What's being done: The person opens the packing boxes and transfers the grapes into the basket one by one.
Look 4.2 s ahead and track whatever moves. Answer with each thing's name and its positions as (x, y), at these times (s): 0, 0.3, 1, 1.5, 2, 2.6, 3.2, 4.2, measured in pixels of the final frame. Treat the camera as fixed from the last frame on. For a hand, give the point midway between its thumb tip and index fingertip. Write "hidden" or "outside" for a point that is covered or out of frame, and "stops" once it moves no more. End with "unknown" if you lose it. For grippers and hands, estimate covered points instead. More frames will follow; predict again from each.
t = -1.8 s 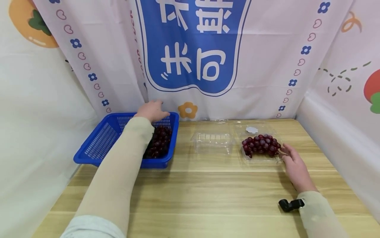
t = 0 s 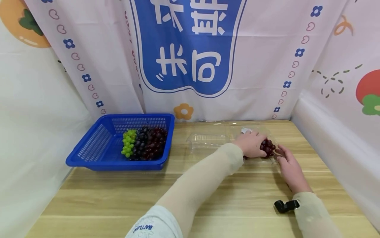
red grape bunch: (261, 147) (262, 147) (262, 147) (263, 147) (265, 138) (255, 123) (194, 102) (114, 123)
left hand: (262, 146) (262, 146) (255, 144) (255, 147) (260, 135) (251, 111) (192, 91) (110, 115)

